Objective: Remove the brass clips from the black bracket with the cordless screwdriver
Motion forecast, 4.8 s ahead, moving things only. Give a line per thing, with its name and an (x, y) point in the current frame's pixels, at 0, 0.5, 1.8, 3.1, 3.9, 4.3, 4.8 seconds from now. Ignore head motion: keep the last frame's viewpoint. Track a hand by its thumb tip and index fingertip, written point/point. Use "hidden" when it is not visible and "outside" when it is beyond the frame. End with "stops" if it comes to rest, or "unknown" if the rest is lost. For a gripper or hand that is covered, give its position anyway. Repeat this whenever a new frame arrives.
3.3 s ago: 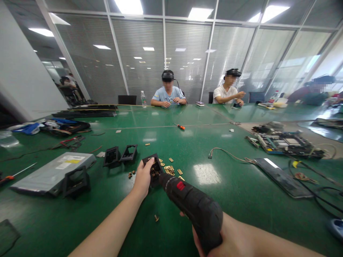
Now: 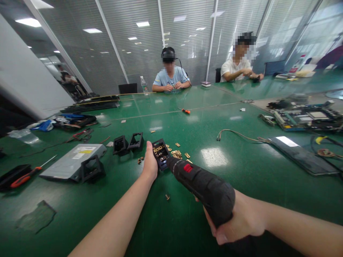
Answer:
right hand: outside/(216, 230) outside/(216, 228) outside/(216, 233) outside/(212, 223) outside/(201, 212) outside/(210, 223) unknown

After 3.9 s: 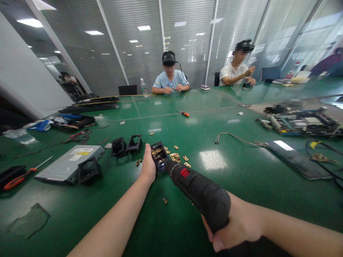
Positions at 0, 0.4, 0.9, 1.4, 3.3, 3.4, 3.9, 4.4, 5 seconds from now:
right hand: outside/(199, 216) outside/(207, 228) unknown

